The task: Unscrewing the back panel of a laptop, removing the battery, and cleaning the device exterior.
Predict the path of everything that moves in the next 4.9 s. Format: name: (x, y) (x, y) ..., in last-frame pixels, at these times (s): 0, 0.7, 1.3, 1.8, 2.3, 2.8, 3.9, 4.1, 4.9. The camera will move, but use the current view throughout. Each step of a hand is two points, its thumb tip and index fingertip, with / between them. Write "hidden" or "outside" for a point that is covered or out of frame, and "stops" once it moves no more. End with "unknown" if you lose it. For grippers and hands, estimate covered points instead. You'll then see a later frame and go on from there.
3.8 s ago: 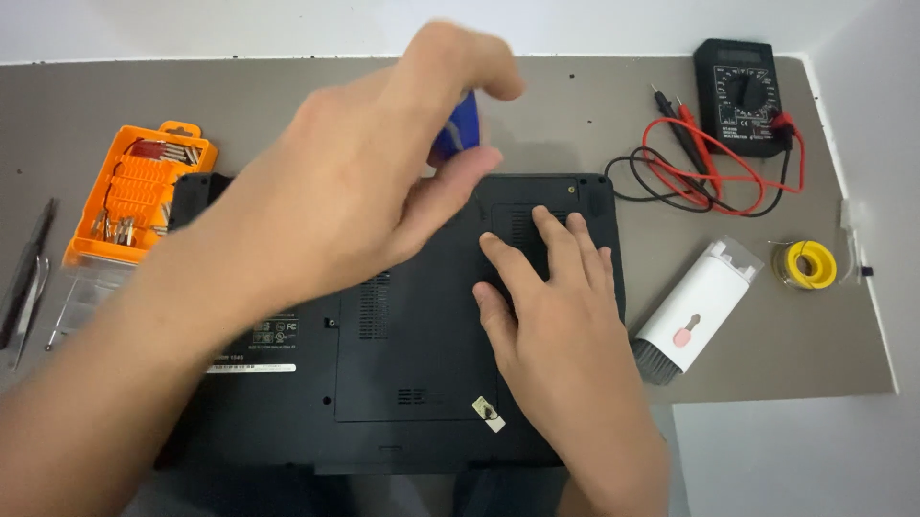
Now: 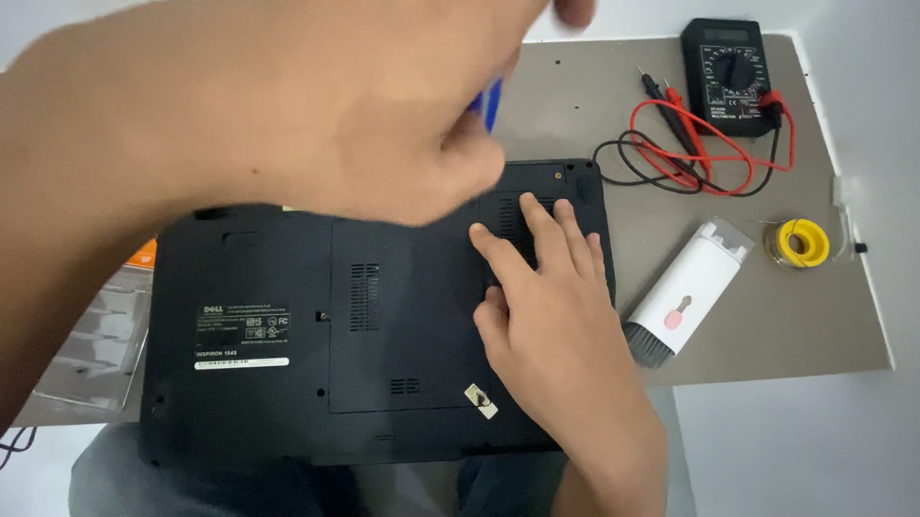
blue screwdriver: (487, 105) (464, 155) (470, 151) (413, 116) (56, 352) (102, 302) (33, 273) stops
white cleaning brush: (690, 292) (690, 292) (690, 292) (690, 292) (690, 292) (713, 276) (419, 227) (42, 373) (379, 230)
orange bit case with clear lid: (137, 258) (137, 258) (137, 258) (137, 258) (137, 258) (14, 225) (27, 180) stops
slim dark grey pry tool: (21, 280) (21, 280) (21, 280) (21, 280) (21, 280) (21, 280) outside outside outside
left hand: (457, 118)/(525, 49) (558, 118)/(423, 106) (542, 104)/(469, 113) (419, 133)/(416, 94) (66, 361)/(33, 385) (121, 296)/(42, 345) outside outside (3, 509)/(8, 464)
right hand: (504, 293)/(477, 232) (504, 294)/(476, 234) (506, 295)/(475, 233) (504, 302)/(481, 235) (676, 286)/(742, 260) (680, 313)/(743, 281) (321, 311)/(370, 234) (14, 437)/(27, 339) (288, 274)/(344, 190)

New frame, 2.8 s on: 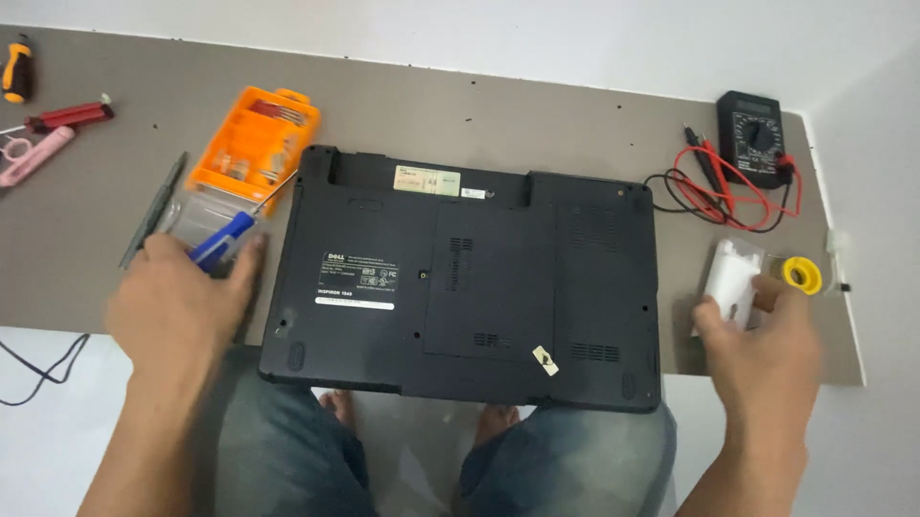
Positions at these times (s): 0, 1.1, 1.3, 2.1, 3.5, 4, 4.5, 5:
blue screwdriver: (227, 238) (171, 205) stops
white cleaning brush: (730, 287) (534, 206) (253, 267) (513, 201) (624, 152) (503, 108) (700, 268) (768, 477)
orange bit case with clear lid: (252, 155) (181, 128) stops
slim dark grey pry tool: (154, 210) (69, 181) stops
left hand: (258, 233)/(182, 263) (169, 235)/(79, 228) (83, 270)/(29, 266) (259, 344)/(256, 318) (109, 393)/(133, 381) (155, 386)/(173, 379) (310, 372)/(303, 337) (411, 366)/(451, 323)
right hand: (710, 305)/(757, 289) (473, 250)/(514, 201) (253, 302)/(273, 234) (492, 209)/(512, 165) (560, 147)/(607, 127) (468, 130)/(502, 95) (675, 280)/(699, 270) (794, 480)/(786, 447)

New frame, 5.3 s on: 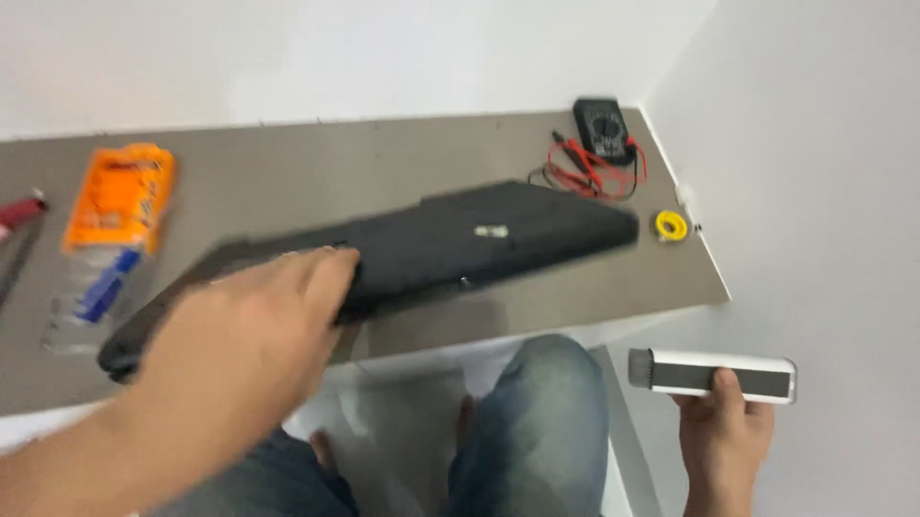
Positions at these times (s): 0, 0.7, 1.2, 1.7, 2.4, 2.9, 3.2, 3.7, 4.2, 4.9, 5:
black Dell laptop: (381, 266) (332, 207) (346, 235) (343, 240) (362, 251) (342, 263) (342, 263) (381, 258) (347, 226) (349, 217) (346, 216)
white cleaning brush: (713, 376) (350, 315) (593, 202) (302, 423) (271, 408) (215, 305) (517, 368) (620, 256) (608, 252) stops
left hand: (338, 315)/(330, 280) (289, 141)/(271, 162) (314, 152)/(282, 191) (312, 165)/(280, 202) (353, 191)/(289, 198) unknown
right hand: (720, 369)/(725, 343) (327, 287)/(360, 271) (580, 198)/(609, 190) (280, 448)/(293, 398) (262, 428)/(285, 393) (196, 347)/(194, 311) (517, 381)/(519, 340) (629, 220)/(645, 242) (627, 262)/(653, 260) (413, 305)/(404, 301) (398, 286)/(387, 288)

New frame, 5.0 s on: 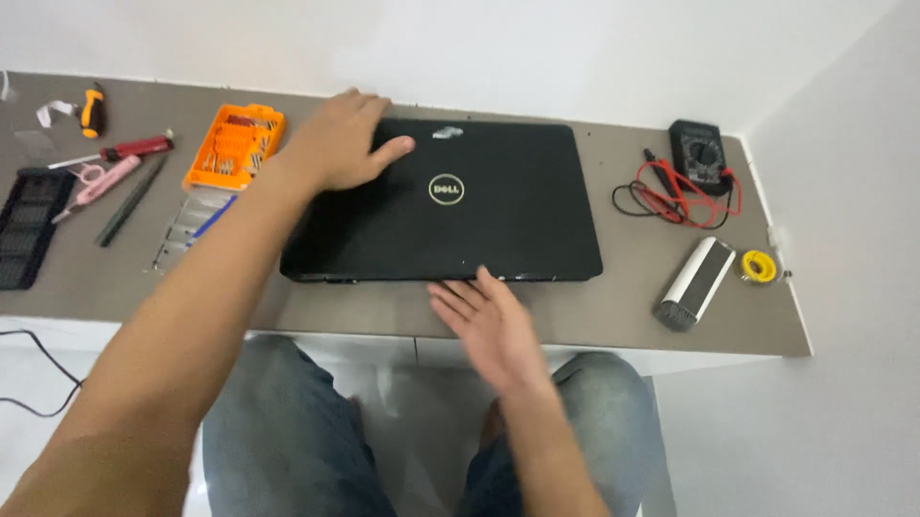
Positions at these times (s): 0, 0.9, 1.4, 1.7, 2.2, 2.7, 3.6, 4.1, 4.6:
black Dell laptop: (443, 198) (493, 303) (459, 294) (446, 278) (441, 250) (443, 249) (453, 242) (446, 181) (442, 177)
left hand: (410, 147)/(388, 117) (432, 305)/(384, 343) (463, 374)/(459, 405) (496, 358)/(502, 391) (533, 349)/(540, 389) (484, 381)/(475, 378) (431, 296)/(473, 269) unknown
right hand: (480, 274)/(467, 274) (579, 256)/(577, 278) (469, 190)/(472, 217) (430, 169)/(448, 202) (398, 167)/(429, 183) (393, 159)/(452, 165) (435, 372)/(456, 325) (435, 376)/(449, 321) (423, 376)/(446, 323)

